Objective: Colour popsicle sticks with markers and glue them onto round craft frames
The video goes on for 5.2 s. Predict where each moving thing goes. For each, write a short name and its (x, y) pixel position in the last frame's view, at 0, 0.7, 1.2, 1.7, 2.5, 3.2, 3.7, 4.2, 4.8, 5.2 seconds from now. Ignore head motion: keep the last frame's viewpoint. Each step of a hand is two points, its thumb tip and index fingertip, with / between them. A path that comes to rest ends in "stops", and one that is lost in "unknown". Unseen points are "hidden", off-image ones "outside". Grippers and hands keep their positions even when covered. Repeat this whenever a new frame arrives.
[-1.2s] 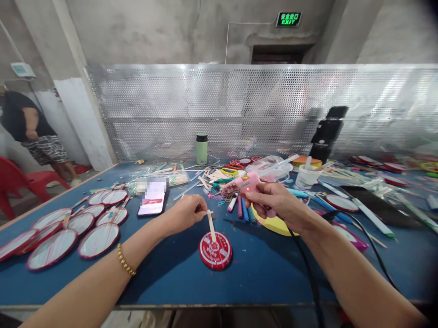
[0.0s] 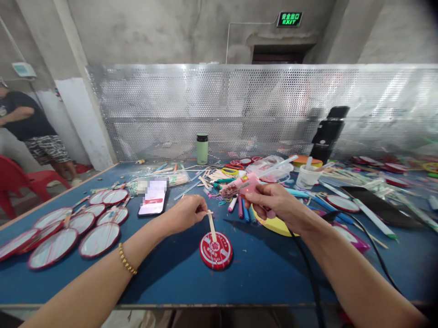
pink hot glue gun: (249, 184) (251, 184) (252, 184) (251, 184) (251, 183) (263, 183) (278, 196) (280, 205) stops
left hand: (203, 212)/(205, 216) (189, 190)/(193, 191) (202, 215)/(202, 218) (205, 213)/(205, 218) (202, 203)/(199, 208) (182, 178)/(179, 191) (189, 184)/(183, 194) (193, 190)/(190, 196) (193, 190)/(190, 197) (202, 200)/(195, 212)
right hand: (241, 192)/(248, 207) (242, 191)/(248, 205) (242, 191)/(248, 205) (241, 192)/(247, 206) (242, 191)/(247, 205) (261, 192)/(272, 202) (292, 205)/(283, 209) (301, 216)/(290, 215) (292, 213)/(290, 215) (237, 190)/(244, 200)

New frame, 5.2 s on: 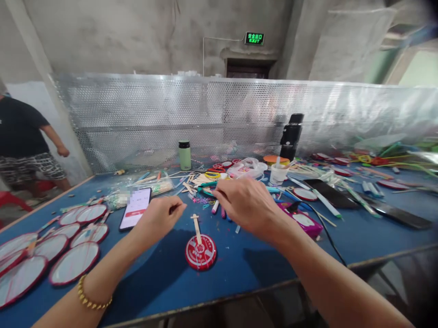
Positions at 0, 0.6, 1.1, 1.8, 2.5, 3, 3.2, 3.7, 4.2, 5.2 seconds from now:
left hand: (185, 204)/(179, 217) (186, 215)/(190, 216) (187, 212)/(189, 217) (187, 214)/(190, 217) (187, 213)/(191, 216) (187, 213)/(190, 217) (188, 213)/(191, 217) (189, 217)/(194, 216) stops
right hand: (216, 192)/(223, 200) (207, 211)/(203, 214) (209, 199)/(205, 200) (208, 205)/(206, 206) (208, 208)/(202, 207) (212, 214)/(208, 217) (211, 213)/(208, 218) (209, 209)/(208, 215) stops

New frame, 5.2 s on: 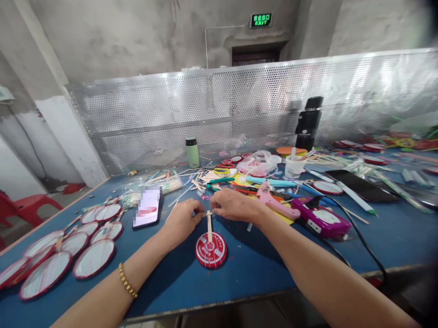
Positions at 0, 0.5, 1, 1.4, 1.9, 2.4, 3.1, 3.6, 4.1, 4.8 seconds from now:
round red craft frame with stick handle: (211, 249) (211, 249) (211, 249) (212, 248) (206, 243) (200, 189) (192, 191) (195, 194) (190, 203) (199, 221)
left hand: (200, 214)/(204, 214) (200, 213)/(205, 215) (200, 212)/(204, 212) (222, 253)/(208, 227) (214, 251)/(205, 213) (204, 195)/(197, 172) (187, 196)/(192, 176) (186, 186)/(193, 184) (189, 189)/(192, 198) (201, 203)/(205, 209)
right hand: (217, 210)/(215, 214) (217, 211)/(215, 215) (214, 210)/(215, 213) (213, 190)/(216, 195) (214, 188)/(216, 193) (213, 186)/(210, 192) (200, 194)/(199, 201) (201, 196)/(203, 200) (197, 207)/(200, 209) (205, 197)/(200, 194)

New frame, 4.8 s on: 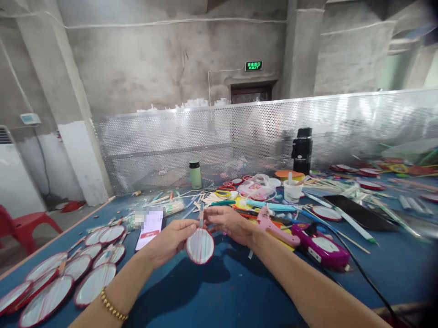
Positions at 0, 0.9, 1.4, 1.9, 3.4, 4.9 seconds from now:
round red craft frame with stick handle: (200, 246) (200, 247) (198, 245) (199, 246) (199, 242) (190, 230)
left hand: (202, 227)/(205, 233) (203, 229)/(206, 234) (202, 226)/(203, 232) (204, 229)/(201, 239) (202, 226)/(205, 231) (192, 214)/(190, 224)
right hand: (206, 221)/(201, 217) (212, 207)/(214, 209) (242, 178)/(243, 181) (202, 211)/(208, 219) (209, 218)/(212, 220) (210, 218)/(211, 219)

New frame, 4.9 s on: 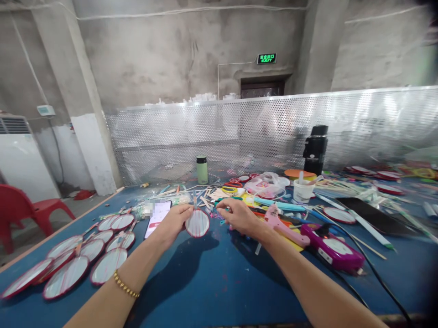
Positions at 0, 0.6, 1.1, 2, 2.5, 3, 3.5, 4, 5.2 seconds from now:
round red craft frame with stick handle: (197, 223) (201, 220) (207, 208) (209, 209) (210, 210) (210, 209) (210, 209) (210, 209) (203, 218)
left hand: (200, 208)/(198, 218) (200, 206)/(203, 214) (207, 217)/(203, 221) (208, 218)/(204, 222) (209, 218)/(204, 223) (209, 217)/(205, 224) (209, 216)/(205, 224) (211, 217)/(206, 225) (203, 215)/(198, 223)
right hand: (217, 213)/(218, 214) (206, 218)/(211, 225) (211, 208)/(216, 216) (215, 215)/(216, 212) (215, 216)/(216, 212) (215, 216)/(216, 213) (215, 215)/(217, 212) (216, 215)/(217, 212) (210, 222)/(211, 220)

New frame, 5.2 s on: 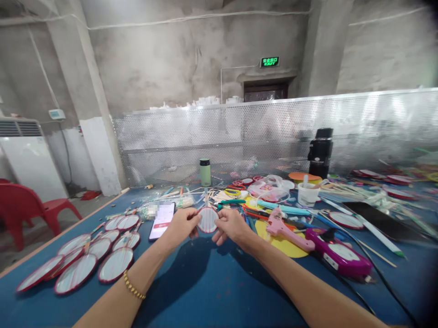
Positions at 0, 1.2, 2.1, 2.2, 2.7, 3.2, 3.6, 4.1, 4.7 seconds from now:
round red craft frame with stick handle: (207, 220) (208, 221) (210, 216) (210, 216) (210, 216) (208, 217) (209, 218) (206, 213) (131, 208)
left hand: (207, 217)/(202, 224) (201, 217)/(203, 224) (204, 216)/(203, 222) (204, 216)/(202, 223) (203, 215)/(200, 225) (200, 215)/(199, 224) (201, 215)/(200, 225) (197, 210)/(196, 221) (132, 204)/(128, 204)

